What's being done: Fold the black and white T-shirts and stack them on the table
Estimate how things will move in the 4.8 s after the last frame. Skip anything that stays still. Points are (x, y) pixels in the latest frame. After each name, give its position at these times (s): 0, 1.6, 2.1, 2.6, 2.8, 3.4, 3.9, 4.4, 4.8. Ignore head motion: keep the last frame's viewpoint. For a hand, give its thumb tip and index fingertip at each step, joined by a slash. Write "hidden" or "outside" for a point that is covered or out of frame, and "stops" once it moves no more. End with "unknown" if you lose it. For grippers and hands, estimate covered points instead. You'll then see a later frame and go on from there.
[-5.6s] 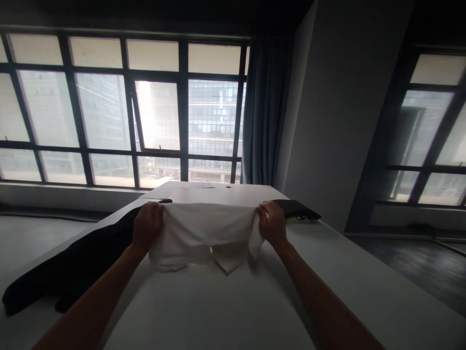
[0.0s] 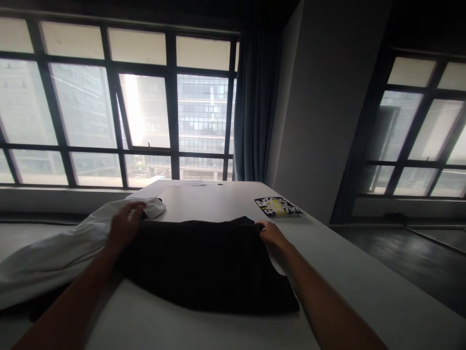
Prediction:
plain black T-shirt: (208, 262) hidden (113, 221) (132, 206) (127, 211) (97, 226) stops
black T-shirt with yellow and white print: (277, 207) (277, 207) (277, 207) (277, 203) (276, 203) (228, 238) (225, 236) (199, 254) (210, 217)
right hand: (258, 231)/(253, 226) (230, 236)/(233, 217) (233, 243)/(236, 232) (265, 218)/(268, 213) (269, 217)/(270, 212) (235, 256)/(230, 223) (238, 233)/(235, 230) (232, 246)/(229, 245) (263, 211)/(264, 204)

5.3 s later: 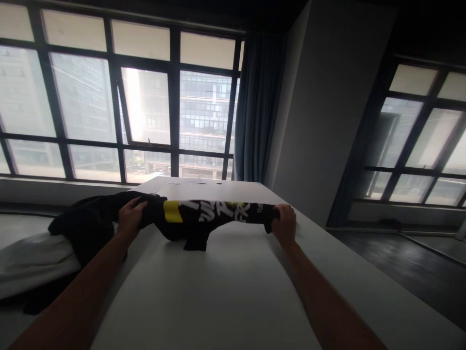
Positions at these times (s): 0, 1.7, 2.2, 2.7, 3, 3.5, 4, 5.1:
black T-shirt with yellow and white print: (204, 216) (102, 214) (117, 211) (128, 209) (81, 237) stops
thin white T-shirt: hidden (277, 214) (272, 209) (273, 213) (252, 221) (222, 230) (205, 255) (214, 238)
left hand: (150, 202)/(147, 196) (140, 226)/(152, 214) unknown
right hand: (274, 220)/(269, 211) (271, 233)/(271, 226) (274, 225)/(274, 228) (272, 226)/(273, 230) (242, 235)/(244, 241) (239, 234)/(236, 235) (238, 225)/(241, 224) (249, 246)/(242, 230)

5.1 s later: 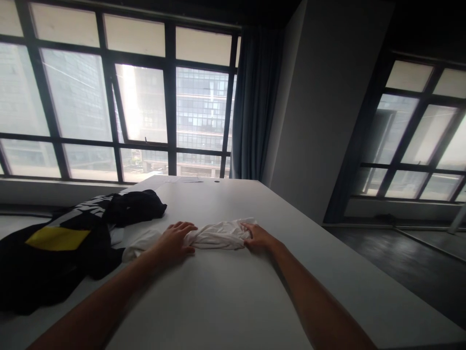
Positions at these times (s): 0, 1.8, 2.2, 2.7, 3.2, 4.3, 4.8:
thin white T-shirt: (208, 236) hidden (213, 234) (215, 228) (207, 246) (209, 272) (219, 273)
right hand: (245, 243)/(238, 228) (234, 239)/(233, 216) (227, 238)/(225, 240) (241, 226)/(238, 224) (224, 246)/(222, 234) (215, 261)/(209, 262) (221, 232)/(220, 223)

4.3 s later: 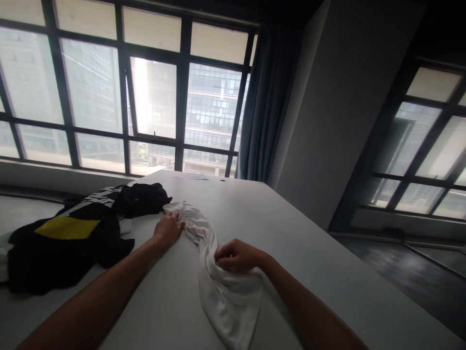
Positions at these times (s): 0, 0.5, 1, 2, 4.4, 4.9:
thin white T-shirt: (215, 270) (226, 272) (221, 280) (218, 273) (240, 235) (218, 253)
left hand: (183, 222)/(179, 217) (208, 237)/(211, 240) (202, 227)/(200, 219) (196, 211)/(194, 211) (204, 256)/(204, 257) (191, 232)/(184, 240)
right hand: (222, 259)/(216, 260) (229, 231)/(228, 222) (214, 247)/(208, 240) (247, 225)/(245, 227) (278, 238)/(271, 229) (246, 235)/(246, 227)

